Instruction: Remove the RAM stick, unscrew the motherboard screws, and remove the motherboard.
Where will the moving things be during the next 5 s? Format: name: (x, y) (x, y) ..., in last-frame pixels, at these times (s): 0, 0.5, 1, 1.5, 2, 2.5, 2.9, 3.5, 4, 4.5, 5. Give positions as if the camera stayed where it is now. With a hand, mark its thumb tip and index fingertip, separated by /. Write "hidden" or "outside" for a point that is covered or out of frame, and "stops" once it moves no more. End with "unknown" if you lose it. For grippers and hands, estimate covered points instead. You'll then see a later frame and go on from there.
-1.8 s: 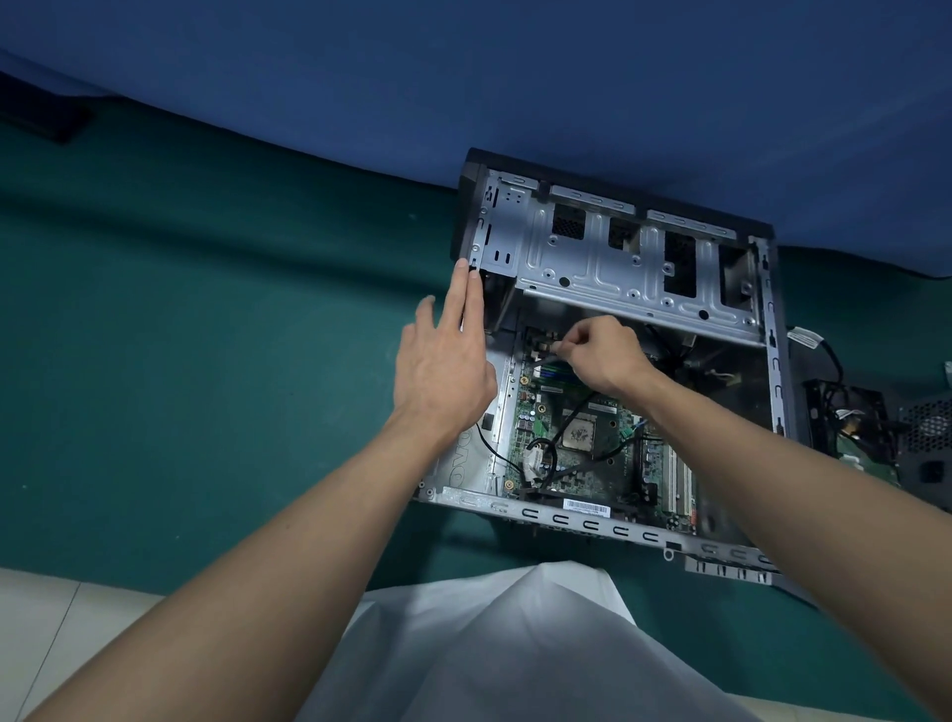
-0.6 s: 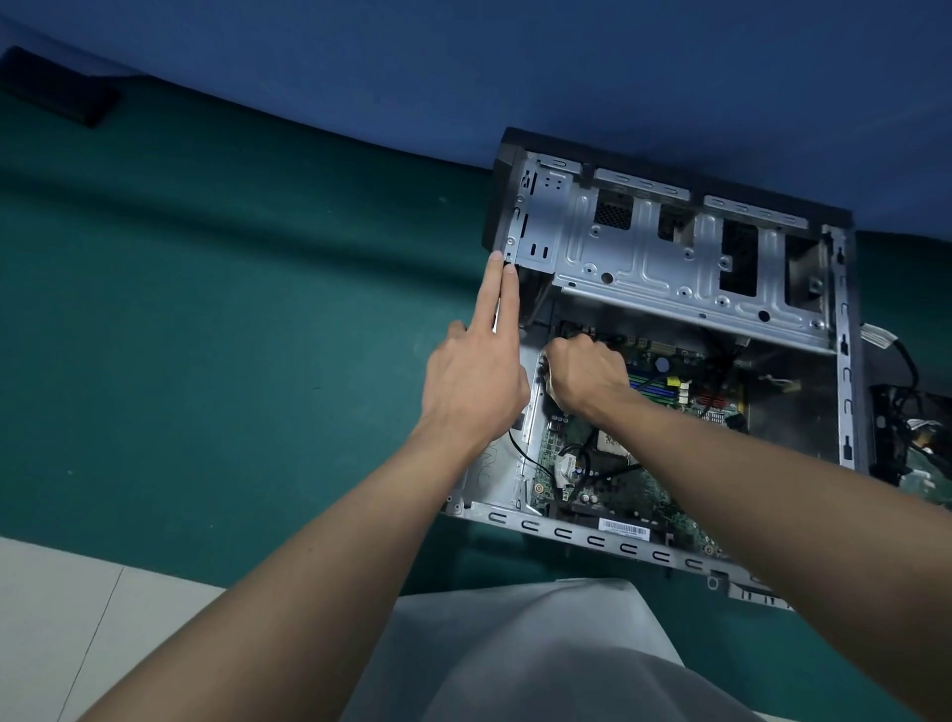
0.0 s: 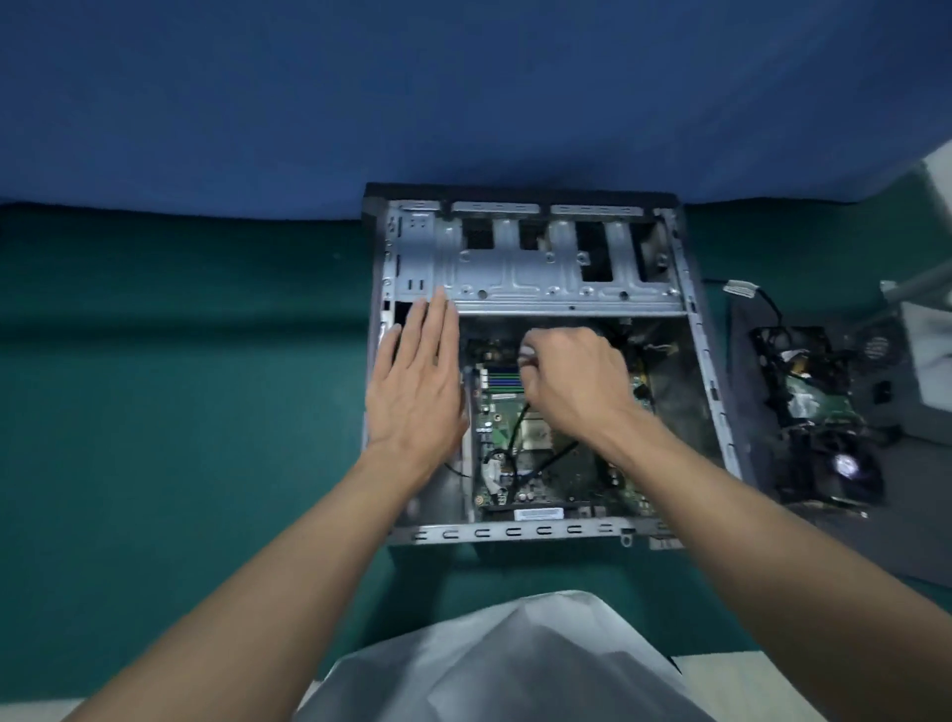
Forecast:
small silver screwdriver: (527, 353) (760, 408) (697, 426) (806, 314) (627, 370) (618, 374) (617, 370) (607, 373) stops
left hand: (461, 376)/(441, 294) (611, 373)/(587, 293) (602, 371)/(585, 295) (569, 389)/(587, 296) (532, 382)/(546, 288) (529, 382)/(546, 294) (531, 381)/(546, 294) (535, 379)/(545, 294) (537, 377)/(544, 291) (537, 378)/(545, 290) (544, 358)/(546, 285)
right hand: (532, 362)/(532, 369) (755, 419)/(750, 428) (709, 434)/(708, 434) (799, 289)/(778, 310) (636, 360)/(633, 369) (622, 362)/(625, 375) (623, 357)/(624, 368) (614, 369)/(622, 386) (607, 357)/(626, 381) (608, 372)/(605, 380) (607, 367)/(618, 381)

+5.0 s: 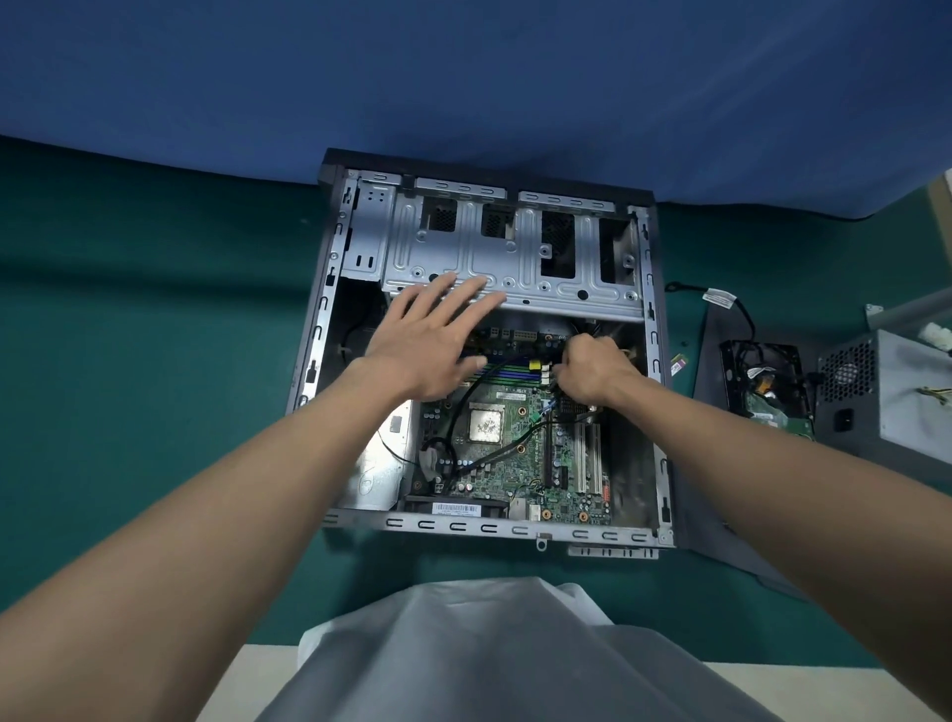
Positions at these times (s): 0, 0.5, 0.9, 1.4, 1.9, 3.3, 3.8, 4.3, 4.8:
small silver screwdriver: (558, 371) (559, 361) (560, 371) (551, 368) (565, 373) (562, 376) (584, 374) (684, 411) (740, 456)
left hand: (490, 351)/(499, 276) (456, 290)/(459, 245) (457, 287)/(459, 245) (458, 287)/(459, 244) (458, 288)/(460, 245) (458, 288)/(459, 245) (478, 287)/(469, 256) (662, 382)/(677, 386) (733, 487)/(742, 478)
right hand: (561, 366)/(569, 381) (561, 366)/(560, 378) (571, 371)/(566, 370) (556, 362)/(572, 377) (564, 370)/(576, 382) (562, 369)/(569, 383) (593, 359)/(595, 373) (707, 407)/(687, 430) (735, 439)/(733, 450)

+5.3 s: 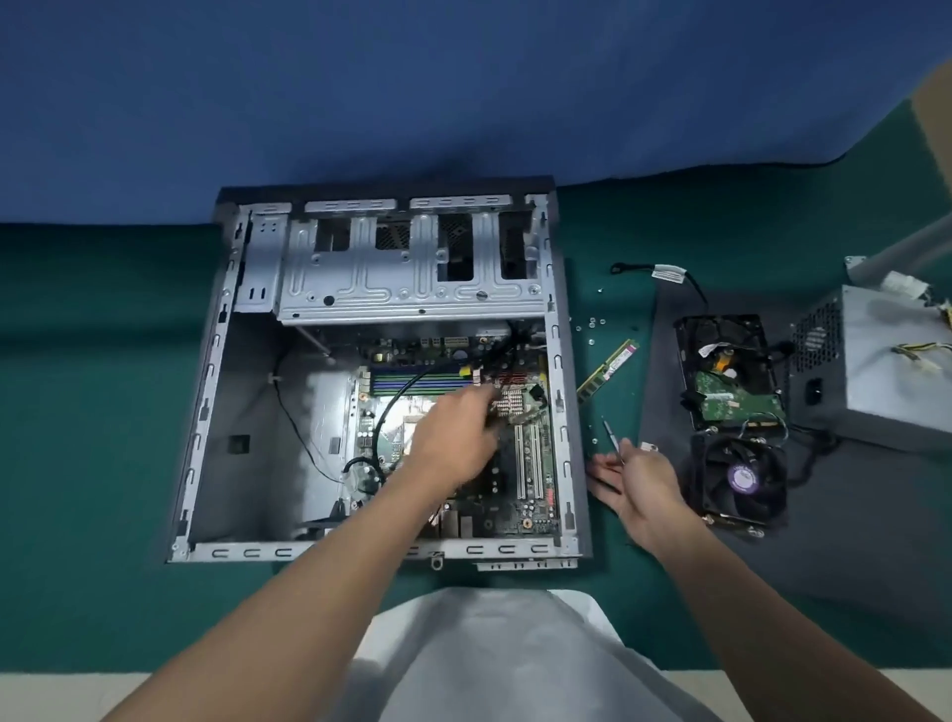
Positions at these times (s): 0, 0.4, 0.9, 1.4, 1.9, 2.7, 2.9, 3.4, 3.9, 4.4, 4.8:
small silver screwdriver: (613, 438) (626, 400) (596, 388) (513, 417) (541, 401) (536, 396) (536, 388) (535, 368) (534, 348) hidden hidden
black internal cable with connector: (503, 421) (520, 425) (540, 460) (528, 458) stops
left hand: (495, 422)/(495, 391) (498, 429)/(500, 424) (522, 460)/(526, 417) (484, 444)/(505, 387) (455, 461)/(474, 398) (452, 456)/(473, 396) (451, 457)/(472, 396) (456, 441)/(473, 399) (516, 388)/(531, 381) (511, 379)/(500, 393) (508, 383)/(526, 372)
right hand: (620, 444)/(604, 454) (638, 412)/(632, 422) (614, 402)/(610, 402) (516, 414)/(510, 409) (526, 426)/(542, 413) (535, 413)/(536, 412) (529, 393)/(523, 403) (517, 392)/(537, 375) (522, 381)/(542, 354) (496, 374)/(502, 363) (500, 355)/(509, 359)

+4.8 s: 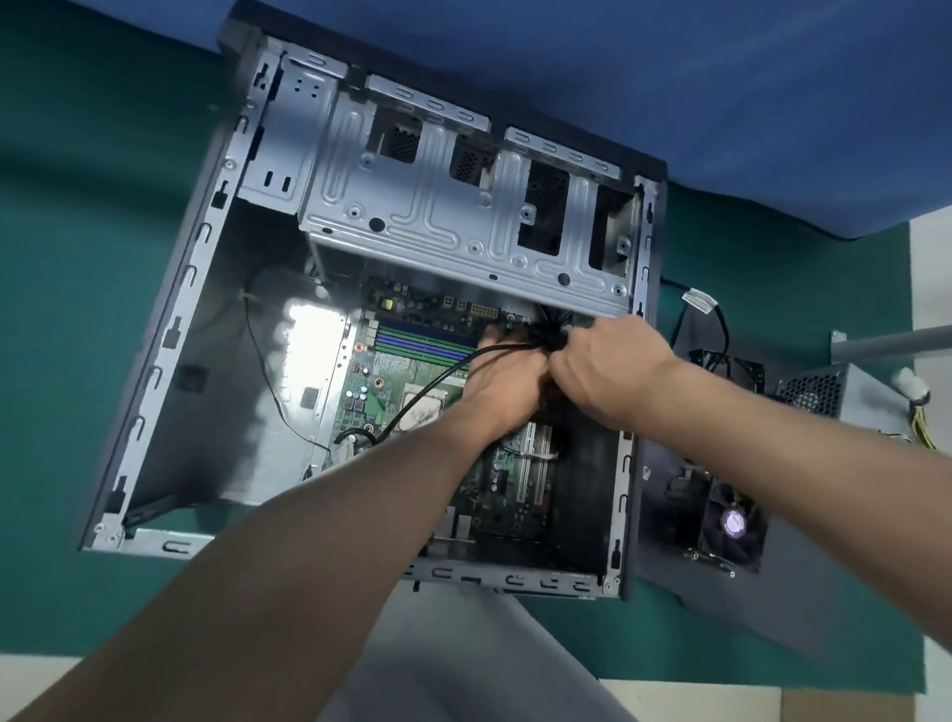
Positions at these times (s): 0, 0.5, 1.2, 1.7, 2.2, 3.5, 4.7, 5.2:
left hand: (531, 374)/(549, 366) (544, 380)/(535, 387) (553, 386)/(543, 380) (563, 382)/(543, 376) (554, 384)/(544, 384) (546, 388)/(536, 391) (539, 376)/(550, 380) (543, 379)/(556, 380)
right hand: (563, 353)/(561, 357) (567, 346)/(568, 350) (572, 353)/(574, 360) (582, 358)/(580, 364) (577, 361)/(583, 373) (569, 351)/(566, 354) (767, 396)/(773, 399) (765, 389)/(773, 399)

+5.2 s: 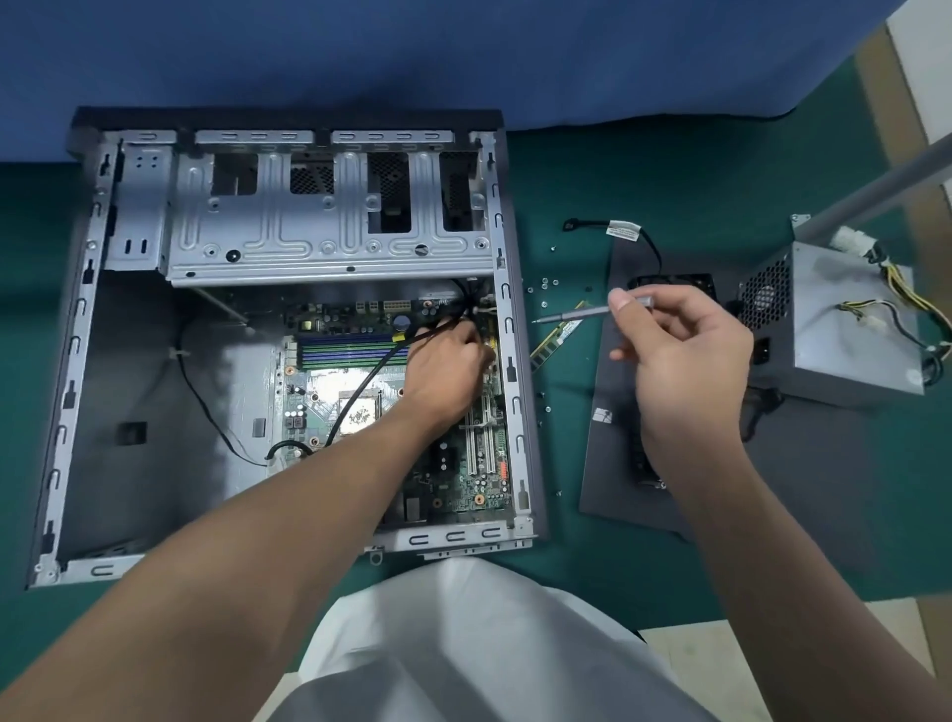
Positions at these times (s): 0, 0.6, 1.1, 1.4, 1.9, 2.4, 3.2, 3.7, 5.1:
small silver screwdriver: (589, 311) (555, 314) hidden hidden hidden hidden hidden (583, 393) (515, 324)
left hand: (465, 351)/(476, 349) (467, 350)/(475, 352) (475, 368)/(476, 360) (481, 339)/(482, 336) (474, 347)/(474, 351) (476, 358)/(485, 348) (437, 315)/(442, 338) (556, 342)/(567, 376) (335, 452)/(343, 432)
right hand: (616, 292)/(622, 298) (538, 309)/(538, 320) (510, 322)/(526, 346) (507, 321)/(527, 345) (506, 322)/(523, 353) (508, 322)/(525, 358) (512, 319)/(527, 341) (575, 366)/(571, 358) (488, 333)/(496, 368)

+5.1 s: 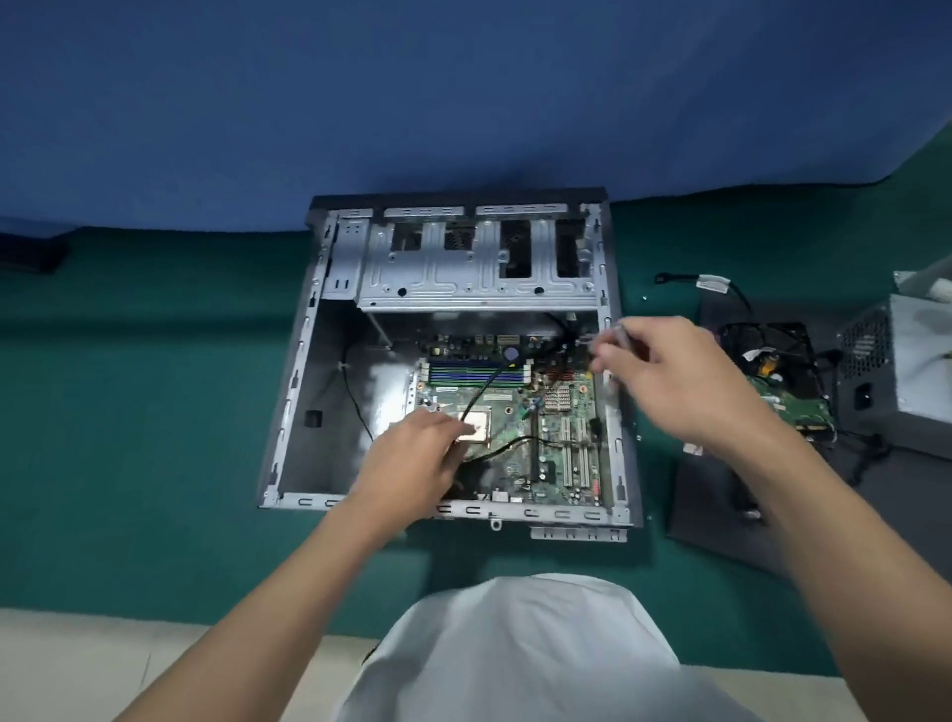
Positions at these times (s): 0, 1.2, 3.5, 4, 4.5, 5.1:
small silver screwdriver: (620, 339) (400, 449) hidden hidden hidden hidden
left hand: (465, 440)/(469, 428) (316, 431)/(299, 348) stops
right hand: (599, 346)/(603, 373) (377, 457)/(399, 464) (384, 453)/(398, 451) (390, 456)/(401, 462) (384, 459)/(398, 467) (380, 459)/(394, 461)

